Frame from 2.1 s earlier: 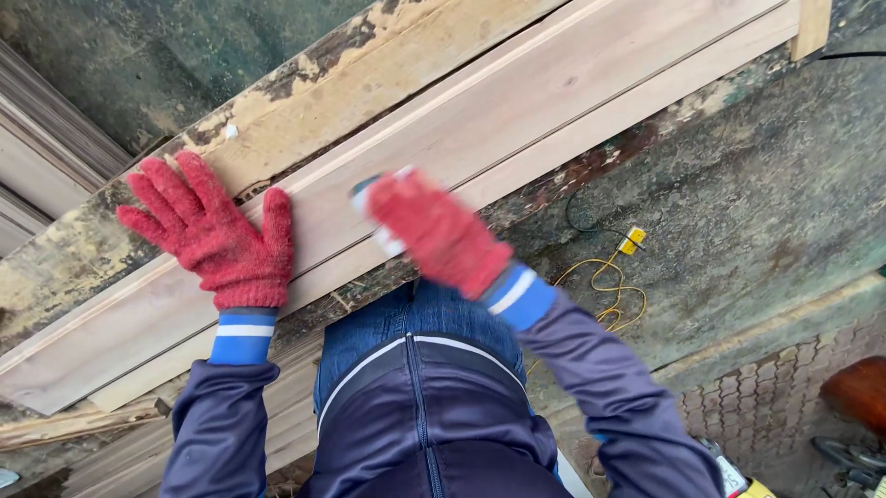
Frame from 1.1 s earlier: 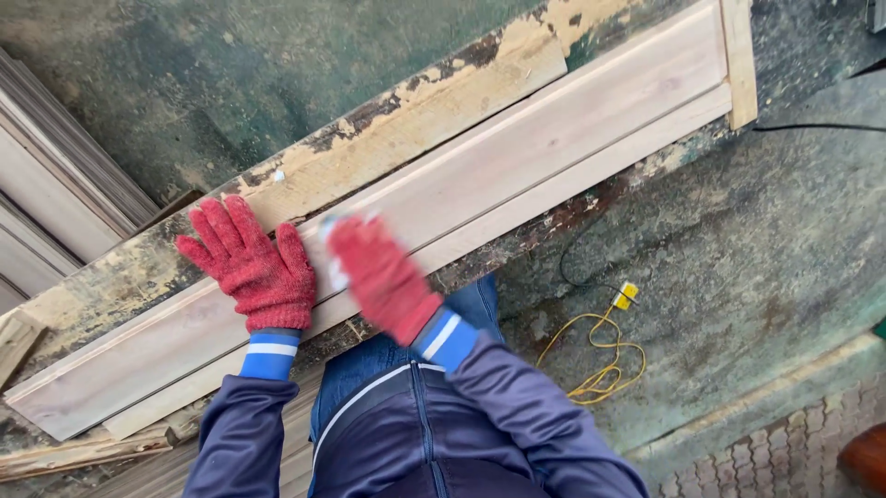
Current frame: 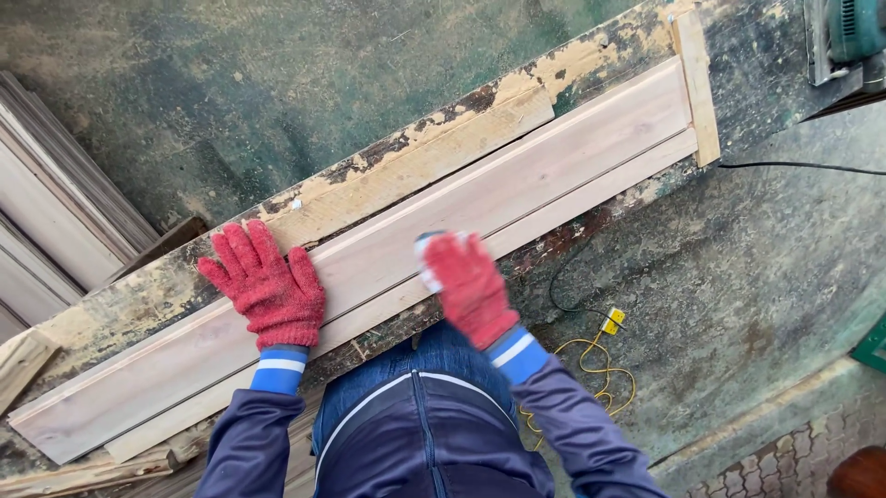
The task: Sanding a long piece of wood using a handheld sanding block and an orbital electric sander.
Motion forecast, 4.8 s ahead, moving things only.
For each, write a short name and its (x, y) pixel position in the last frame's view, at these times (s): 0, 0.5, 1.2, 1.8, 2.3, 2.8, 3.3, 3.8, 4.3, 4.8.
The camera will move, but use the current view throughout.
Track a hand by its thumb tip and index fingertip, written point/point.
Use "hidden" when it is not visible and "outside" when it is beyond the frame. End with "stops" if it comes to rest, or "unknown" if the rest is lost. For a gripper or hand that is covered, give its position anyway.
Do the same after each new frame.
blue and white sanding block: (438, 257) (500, 204) (526, 149) (569, 137) (682, 89) (668, 109) (598, 152) (577, 162) (587, 148) (572, 154)
left hand: (302, 248)/(255, 219) (302, 245)/(252, 216) (303, 244)/(255, 215) (319, 248)/(263, 226) (452, 233)/(379, 245) (477, 194)/(407, 202) (486, 198)/(407, 197) (496, 206)/(407, 191) (502, 204)/(413, 187) (503, 200)/(413, 186)
right hand: (436, 266)/(433, 237) (490, 217)/(491, 191) (482, 177)/(502, 146) (527, 161)/(541, 132) (662, 126)/(651, 94) (691, 123)/(644, 119) (628, 159)/(578, 159) (612, 173)/(566, 169) (621, 164)/(575, 153) (607, 167)/(565, 159)

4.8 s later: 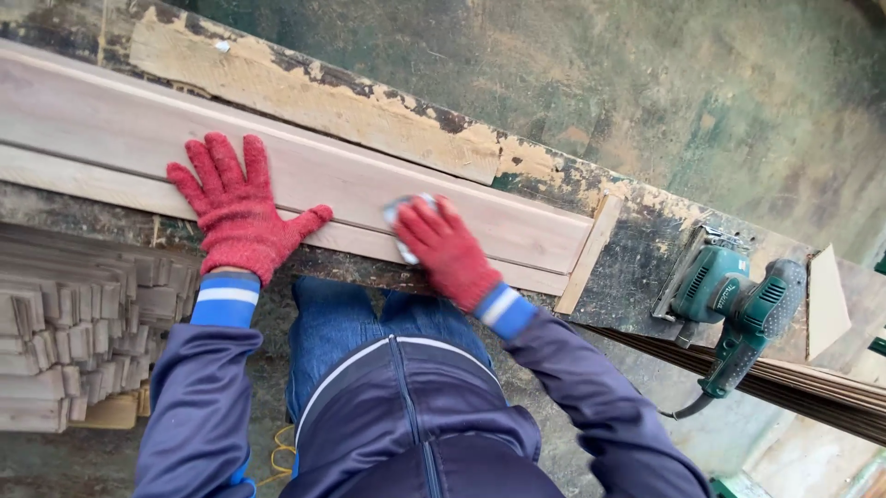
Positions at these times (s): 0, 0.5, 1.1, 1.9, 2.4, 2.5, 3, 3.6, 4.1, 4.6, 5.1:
blue and white sanding block: (411, 225) (407, 231) (493, 255) (474, 249) (450, 241) (490, 244) (480, 251) (546, 233) (552, 233) (558, 191) (532, 241)
left hand: (332, 218)/(257, 140) (331, 216)/(254, 138) (323, 222)/(247, 144) (319, 221)/(237, 147) (307, 225)/(224, 151) (307, 225)/(224, 152) (308, 227)/(228, 153) (311, 226)/(229, 154) (305, 230)/(226, 157) (299, 228)/(214, 158) (291, 221)/(199, 146)
right hand: (429, 256)/(403, 224) (431, 259)/(400, 224) (504, 280)/(479, 242) (476, 272)/(471, 237) (460, 262)/(452, 229) (496, 267)/(485, 234) (490, 272)/(475, 238) (523, 247)/(531, 220) (524, 240)/(535, 221) (530, 208)/(548, 186) (519, 243)/(539, 222)

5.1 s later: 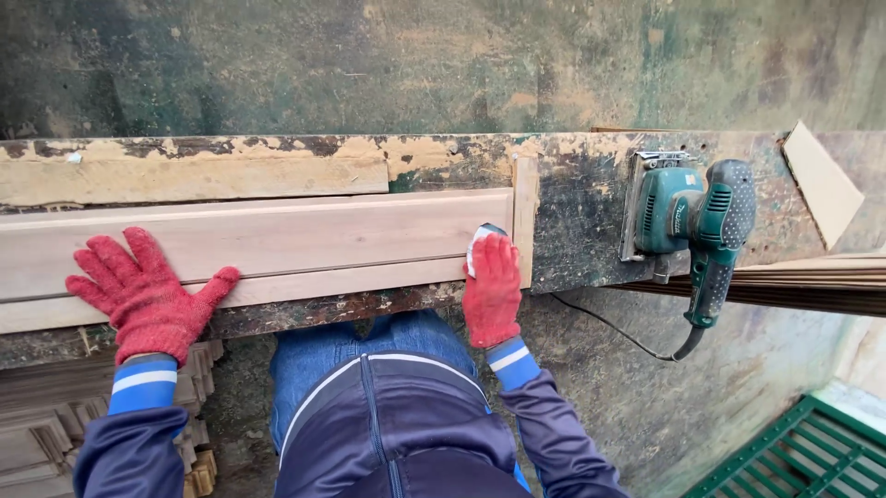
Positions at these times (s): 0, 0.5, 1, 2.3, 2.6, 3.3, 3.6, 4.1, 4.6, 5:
blue and white sanding block: (486, 248) (467, 279) (144, 276) (142, 279) outside (97, 256) outside outside outside outside
left hand: (232, 275)/(128, 221) (238, 262)/(147, 207) (108, 268)/(69, 228) outside outside outside outside outside outside outside
right hand: (475, 252)/(487, 228) (470, 302)/(453, 273) (156, 293)/(126, 280) (155, 297)/(119, 280) outside (101, 281)/(82, 258) outside outside outside outside

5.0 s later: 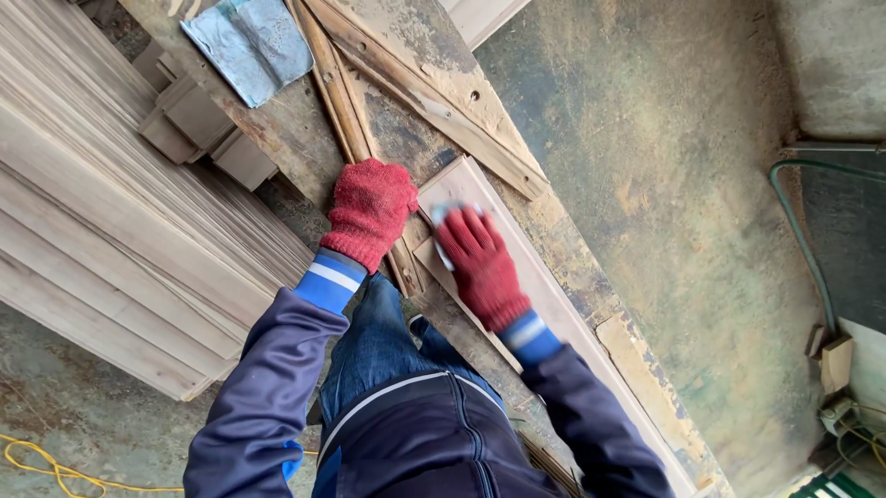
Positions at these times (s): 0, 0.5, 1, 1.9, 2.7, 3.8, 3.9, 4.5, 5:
blue and white sanding block: (451, 231) (427, 199) (458, 233) (487, 217) (560, 327) (636, 462) (627, 447) (608, 417) (592, 393)
long pale wooden plank: (556, 346) (556, 346) (556, 346) (556, 346) (569, 352) (545, 390) (545, 395) (578, 409) (581, 406)
left hand: (406, 198)/(395, 196) (404, 191)/(393, 194) (404, 187)/(387, 193) (412, 185)/(393, 190) (425, 203)/(422, 196) (367, 227)/(347, 247) (361, 244)/(344, 263) (461, 311)/(426, 297) (459, 319)/(427, 277)
right hand: (443, 252)/(438, 231) (418, 223)/(410, 197) (450, 249)/(441, 223) (466, 229)/(472, 204) (550, 343)/(555, 321) (616, 455)/(642, 455) (604, 444)/(638, 443) (593, 426)/(620, 411) (575, 402)/(601, 387)

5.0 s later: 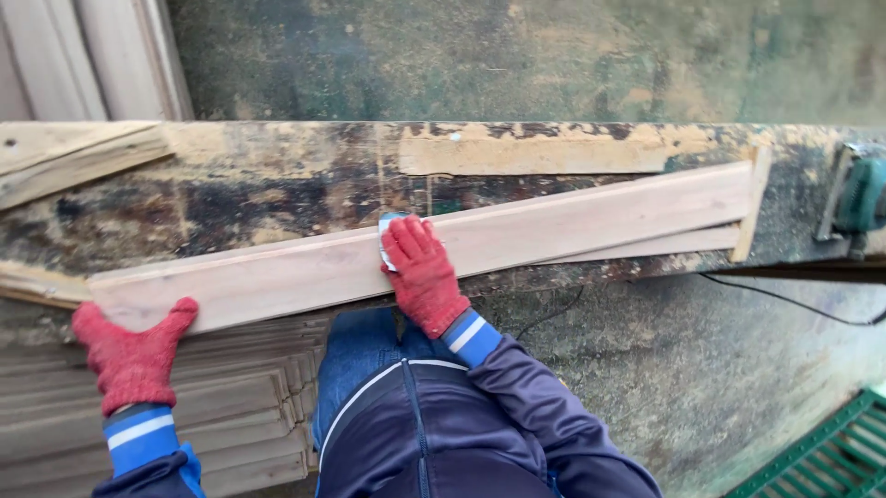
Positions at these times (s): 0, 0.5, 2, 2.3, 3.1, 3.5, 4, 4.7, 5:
blue and white sanding block: (397, 239) (271, 256) (101, 331) (75, 337) (85, 349) (39, 353) (43, 361) (165, 347) (345, 324)
long pale wooden plank: (429, 252) (332, 277) (186, 350) (174, 352) (161, 353) (141, 360) (147, 355) (218, 332) (236, 322)
left hand: (183, 304)/(85, 309) (153, 308)/(49, 309) (27, 308)/(41, 318) (20, 311)/(38, 318) (15, 315)/(29, 317) outside/(14, 324) (11, 321)/(14, 321) (98, 277)/(32, 227) (121, 272)/(58, 226)
right hand: (394, 261)/(394, 227) (268, 289)/(261, 259) (110, 368)/(98, 293) (97, 363)/(50, 305) (91, 366)/(101, 345) (34, 375)/(51, 348) (41, 378)/(57, 356) (183, 350)/(189, 334) (341, 330)/(349, 317)

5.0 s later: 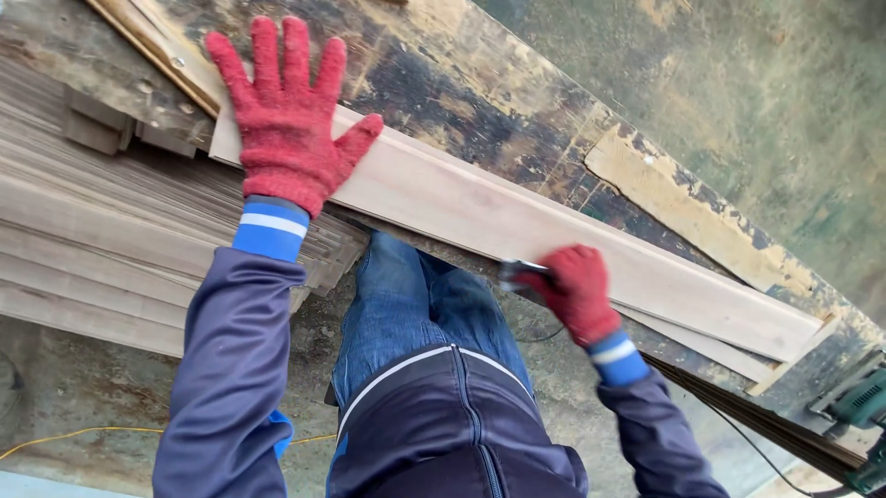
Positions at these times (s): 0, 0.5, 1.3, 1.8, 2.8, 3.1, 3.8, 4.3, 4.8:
blue and white sanding block: (523, 275) (455, 250) (401, 221) (492, 248) (600, 275) (530, 257) (621, 291) (687, 306) (702, 313)
long pale wooden plank: (537, 237) (552, 238) (547, 223) (548, 222) (508, 197) (523, 203) (546, 228) (586, 245) (596, 247)
left hand: (380, 120)/(337, 35) (396, 122)/(352, 40) (369, 108)/(350, 48) (407, 151)/(382, 52) (544, 150)/(524, 92) (545, 153)/(528, 93) (634, 217)/(635, 169) (638, 227)/(649, 177) (634, 220)/(657, 173)
right hand: (513, 279)/(533, 271) (465, 255)/(486, 252) (397, 226)/(420, 215) (496, 252)/(513, 246) (593, 277)/(609, 271) (540, 254)/(555, 249) (615, 288)/(637, 283) (682, 303)/(695, 303) (694, 308)/(708, 308)

